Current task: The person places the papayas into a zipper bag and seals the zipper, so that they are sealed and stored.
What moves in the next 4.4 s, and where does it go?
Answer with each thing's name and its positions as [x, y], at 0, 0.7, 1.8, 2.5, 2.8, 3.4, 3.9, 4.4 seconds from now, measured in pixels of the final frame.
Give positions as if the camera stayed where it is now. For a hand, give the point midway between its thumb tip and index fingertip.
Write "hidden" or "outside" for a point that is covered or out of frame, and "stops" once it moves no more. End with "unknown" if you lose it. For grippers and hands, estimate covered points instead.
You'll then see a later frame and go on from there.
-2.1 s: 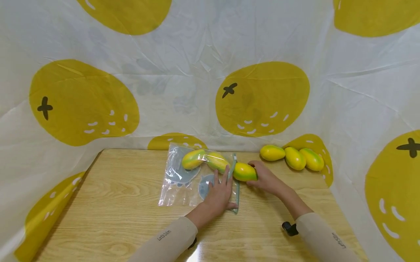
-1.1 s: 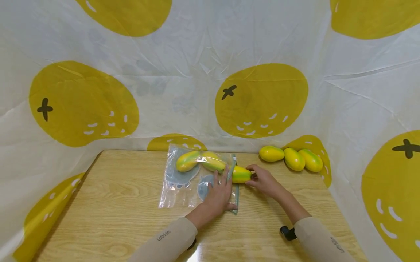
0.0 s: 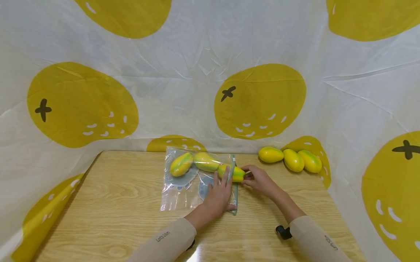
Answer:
yellow-green papaya: [206, 162] [202, 161] [197, 161] stops
yellow-green papaya: [232, 173] [227, 170] [222, 166] stops
right hand: [246, 176] [242, 174] [240, 172] [239, 170] [239, 170] [262, 162] [276, 153] [276, 154]

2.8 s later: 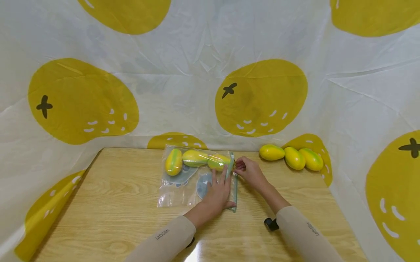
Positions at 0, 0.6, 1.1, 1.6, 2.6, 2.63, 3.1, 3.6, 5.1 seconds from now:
yellow-green papaya: [271, 152] [271, 152] [270, 152] [270, 152] [265, 157] [265, 157] [264, 165] [252, 175] [235, 184]
right hand: [240, 168] [262, 160] [277, 151] [277, 152] [272, 158] [272, 158] [271, 166] [261, 176] [245, 185]

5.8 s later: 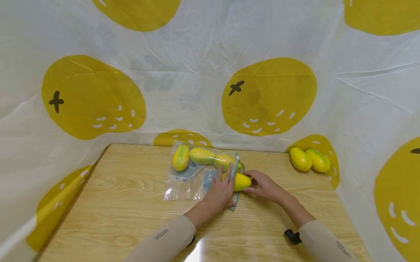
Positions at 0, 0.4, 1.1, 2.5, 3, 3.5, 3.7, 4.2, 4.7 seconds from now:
yellow-green papaya: [238, 181] [236, 181] [231, 181] [222, 176] stops
right hand: [248, 183] [246, 183] [247, 182] [240, 181] [240, 179] [260, 172] [278, 162] [301, 155] [300, 162]

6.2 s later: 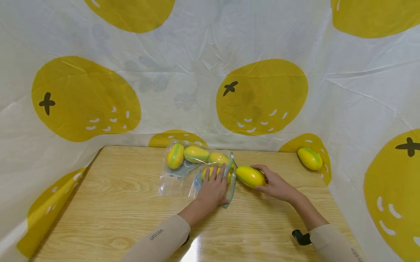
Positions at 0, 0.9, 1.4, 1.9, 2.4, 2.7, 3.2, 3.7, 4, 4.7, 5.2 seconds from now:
yellow-green papaya: [216, 175] [210, 175] [204, 174] [202, 174] [201, 174] [199, 173] [199, 173] [197, 172] stops
yellow-green papaya: [250, 176] [241, 183] [236, 184] [231, 182] [228, 182] [226, 181] [224, 181] [220, 181] stops
right hand: [257, 178] [248, 183] [243, 184] [242, 182] [240, 182] [238, 182] [237, 182] [233, 182] [233, 182] [271, 162] [306, 153]

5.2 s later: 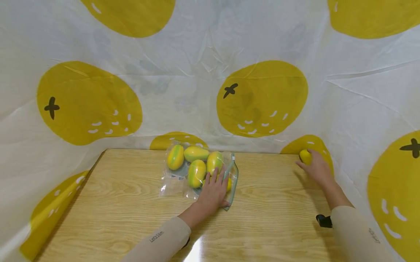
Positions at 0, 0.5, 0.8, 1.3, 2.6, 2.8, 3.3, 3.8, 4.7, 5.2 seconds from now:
yellow-green papaya: [220, 184] [220, 184] [220, 184] [220, 184] [220, 184] [220, 184] [213, 184] [207, 186] [200, 186] [200, 186]
yellow-green papaya: [308, 158] [308, 157] [303, 161] [298, 165] [251, 181] [246, 183] [243, 183] [238, 182] [234, 184] [233, 183]
right hand: [308, 155] [311, 156] [308, 161] [304, 166] [256, 181] [252, 183] [250, 184] [245, 182] stops

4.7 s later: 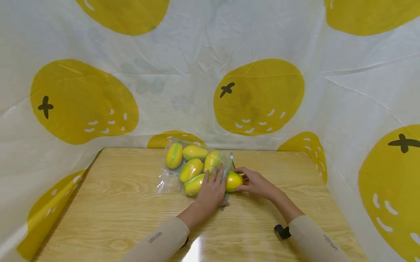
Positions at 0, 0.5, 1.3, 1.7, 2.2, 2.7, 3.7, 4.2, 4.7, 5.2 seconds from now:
yellow-green papaya: [191, 170] [191, 170] [189, 169] [186, 167] [184, 168] [179, 167] stops
yellow-green papaya: [198, 185] [197, 184] [193, 184] [189, 183] [187, 183] [185, 182] [181, 183] stops
yellow-green papaya: [231, 182] [231, 181] [226, 181] [222, 181] [220, 181] [217, 181] [210, 181] stops
right hand: [239, 181] [239, 181] [237, 181] [234, 181] [233, 181] [230, 182] [235, 179] [243, 167] [236, 156] [230, 157]

